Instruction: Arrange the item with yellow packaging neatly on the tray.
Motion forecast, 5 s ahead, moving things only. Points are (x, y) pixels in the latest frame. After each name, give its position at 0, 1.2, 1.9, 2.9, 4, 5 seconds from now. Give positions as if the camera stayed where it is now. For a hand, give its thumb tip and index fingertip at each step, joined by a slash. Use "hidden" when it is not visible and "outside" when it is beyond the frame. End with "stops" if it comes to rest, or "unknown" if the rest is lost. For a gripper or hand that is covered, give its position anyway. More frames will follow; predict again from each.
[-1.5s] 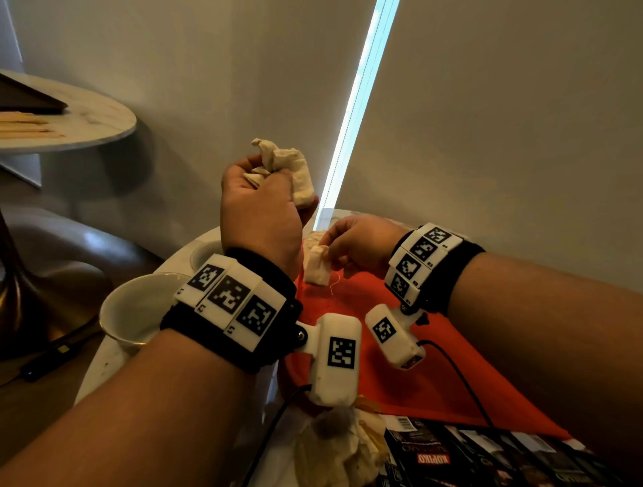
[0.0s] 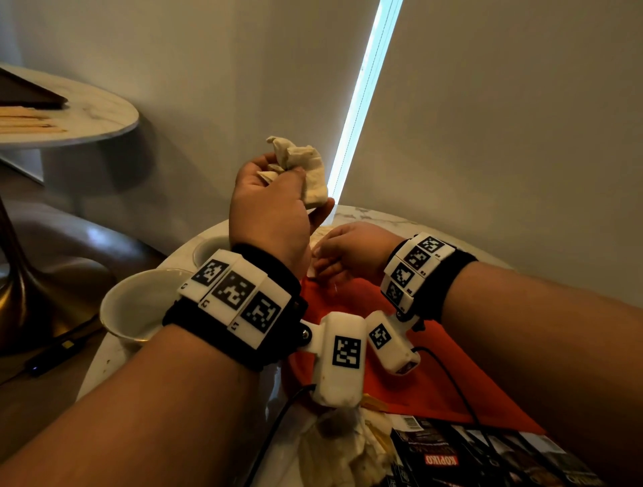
small bunch of cream tea bags: (299, 169) (312, 175) (303, 177) (299, 172) (305, 172) (311, 172)
cream tea bag: hidden (346, 201) (359, 199) (321, 269) stops
cream tea bag: hidden hidden hidden hidden (324, 185) (343, 197)
left hand: (298, 169)/(289, 149) (332, 181)/(319, 170) (308, 171)/(300, 159) (305, 164)/(292, 152) (310, 170)/(301, 157) (323, 175)/(317, 170)
right hand: (318, 255)/(315, 258) (350, 197)/(347, 182) (366, 195)/(363, 183) (324, 258)/(325, 251) (324, 234)/(323, 252) (353, 191)/(353, 184)

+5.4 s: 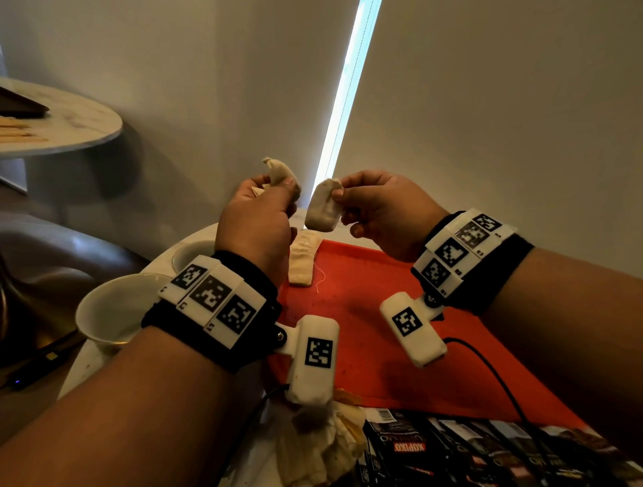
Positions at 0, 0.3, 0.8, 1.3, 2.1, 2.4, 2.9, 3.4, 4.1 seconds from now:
small bunch of cream tea bags: (278, 173) (261, 164) (264, 164) (267, 165) (275, 172) (306, 186) (326, 209) hidden hidden
cream tea bag: (323, 205) (325, 230) (300, 275) stops
cream tea bag: hidden hidden hidden hidden hidden (306, 184) (334, 203) stops
left hand: (289, 176)/(285, 171) (271, 160)/(262, 159) (272, 166)/(263, 163) (274, 171)/(265, 162) (274, 175)/(274, 167) (302, 183)/(309, 180) (325, 201)/(326, 200) (322, 206)/(325, 203) (305, 203)/(311, 199)
right hand: (336, 199)/(334, 193) (336, 229)/(336, 221) (311, 273)/(309, 264) (310, 253)/(312, 255) (309, 254)/(305, 259) (345, 172)/(331, 202) (339, 194)/(338, 197) (340, 194)/(331, 187) (347, 200)/(339, 194)

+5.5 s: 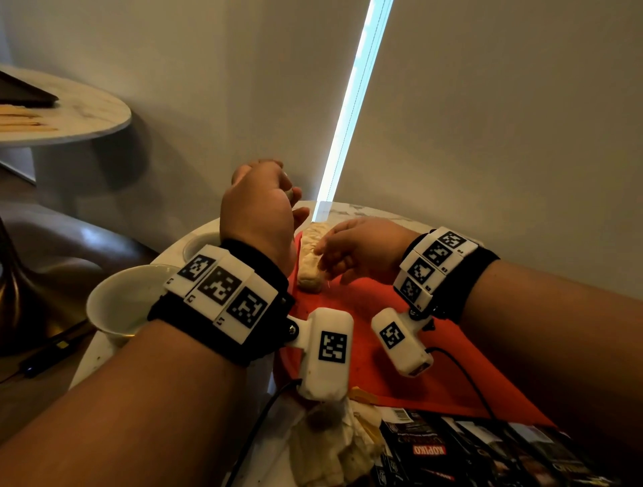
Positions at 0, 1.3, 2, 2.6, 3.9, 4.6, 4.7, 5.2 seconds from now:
small bunch of cream tea bags: hidden (313, 186) (293, 186) (298, 188) (294, 187) hidden hidden hidden
cream tea bag: hidden (325, 191) (337, 191) (337, 208) (311, 275) stops
cream tea bag: hidden hidden hidden hidden hidden (311, 187) (317, 187) (336, 202)
left hand: (289, 176)/(292, 169) (318, 180)/(310, 165) (316, 193)/(313, 172) (324, 193)/(323, 181) (285, 181)/(293, 164) (311, 181)/(297, 165) (316, 182)/(300, 164) (336, 207)/(322, 181)
right hand: (324, 250)/(319, 253) (342, 169)/(338, 182) (348, 188)/(350, 187) (340, 213)/(343, 205) (319, 250)/(322, 264) (327, 244)/(324, 254) (338, 218)/(335, 235) (346, 194)/(345, 193)

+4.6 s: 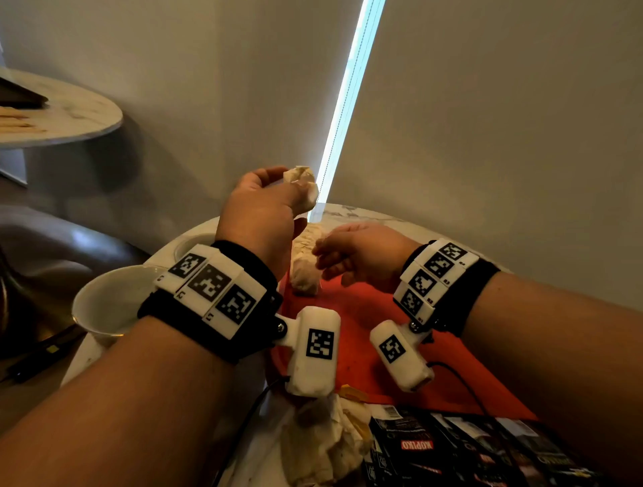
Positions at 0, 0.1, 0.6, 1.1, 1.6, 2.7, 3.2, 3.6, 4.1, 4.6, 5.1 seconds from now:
large clump of yellowish tea bags: (325, 438) (325, 438) (325, 438) (325, 438) (325, 438) (325, 438) (325, 438) (325, 438) (302, 446) (330, 422) (397, 258)
cream tea bag: (301, 188) (307, 187) (328, 202) (331, 206) (331, 229) (300, 282) (304, 294) stops
cream tea bag: hidden hidden hidden hidden hidden hidden outside outside outside outside (325, 432)
left hand: (302, 182)/(288, 167) (306, 183)/(291, 166) (326, 208)/(313, 182) (327, 191)/(325, 192) (302, 176)/(298, 181) (294, 182)/(300, 181) (282, 163)/(289, 168) (262, 147)/(271, 151) (268, 152)/(276, 154) (266, 150)/(277, 153) (380, 185)/(386, 216)
right hand: (319, 244)/(316, 254) (329, 219)/(326, 235) (336, 194)/(335, 194) (333, 191)/(332, 193) (337, 221)/(337, 218) (308, 271)/(302, 277) (351, 278)/(341, 285) (312, 441)/(310, 364) (318, 457)/(304, 403) (341, 409)/(327, 394) (411, 270)/(396, 257)

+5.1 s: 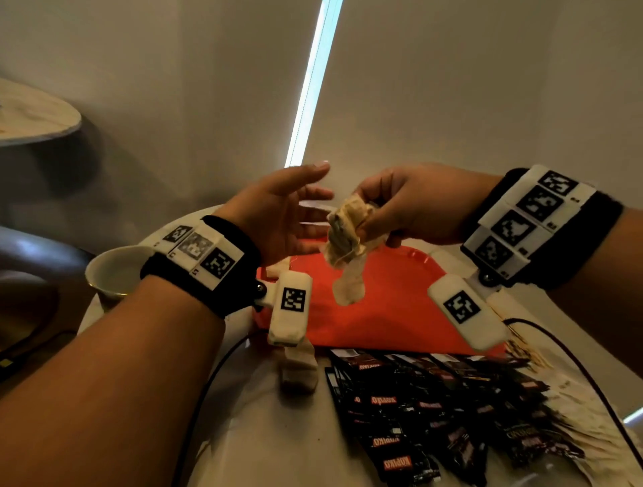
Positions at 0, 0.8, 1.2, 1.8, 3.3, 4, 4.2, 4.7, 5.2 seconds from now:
large clump of yellowish tea bags: (349, 231) (304, 202) (287, 188) (293, 206) (305, 209) (304, 210) (286, 205) (263, 188) (269, 197)
flat white tea bag: (349, 286) (314, 328) (323, 285) (338, 222) hidden hidden hidden hidden hidden
cream tea bag: (299, 367) (299, 367) (299, 367) (299, 367) (346, 238) (327, 209) (332, 209) (330, 201) (301, 229)
left hand: (333, 176)/(340, 201) (309, 208)/(328, 204) (287, 169)/(307, 174) (295, 201)/(309, 185) (311, 203)/(318, 203) (316, 207)/(319, 198) (299, 194)/(297, 191) (262, 184)/(273, 179) (267, 189)/(280, 186)
right hand: (359, 237)/(347, 229) (336, 244)/(339, 240) (304, 341)/(299, 325) (351, 210)/(344, 210) (358, 229)/(351, 217) (329, 229)/(325, 218) (335, 225)/(335, 213) (341, 218)/(336, 209) (313, 243)/(305, 236)

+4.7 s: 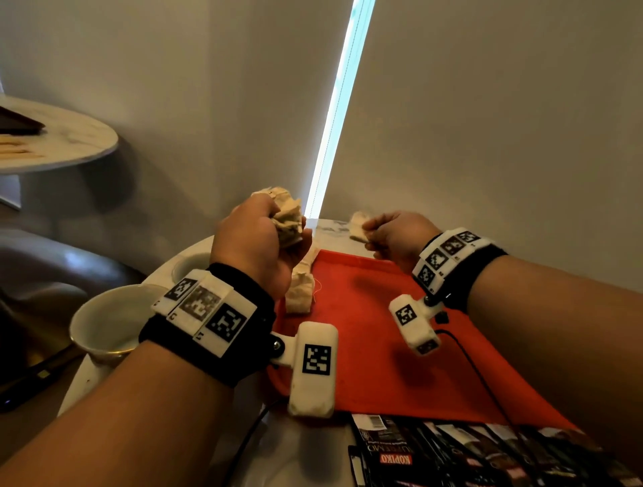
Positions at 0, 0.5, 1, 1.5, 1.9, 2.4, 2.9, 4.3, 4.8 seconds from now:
large clump of yellowish tea bags: (282, 214) (290, 224) (289, 222) (302, 230) (319, 239) (318, 241) (305, 237) (285, 226) hidden
cream tea bag: (359, 227) (326, 257) (325, 258) (328, 261) (328, 261) (328, 261) (328, 261) hidden hidden
cream tea bag: hidden hidden hidden hidden (333, 234) (346, 235) (357, 240) (328, 256) (323, 259)
left hand: (281, 211)/(293, 203) (286, 215)/(301, 211) (287, 217)/(302, 212) (305, 218)/(312, 215) (331, 231)/(330, 223) (336, 232)/(334, 226) (316, 230)/(313, 223) (288, 222)/(296, 218) unknown
right hand: (372, 244)/(365, 233) (340, 269)/(331, 262) (340, 267)/(334, 260) (342, 260)/(337, 259) (346, 212)/(348, 232) (347, 234)/(348, 228) (359, 232)/(358, 229) (340, 253)/(338, 247) (336, 252)/(334, 243)

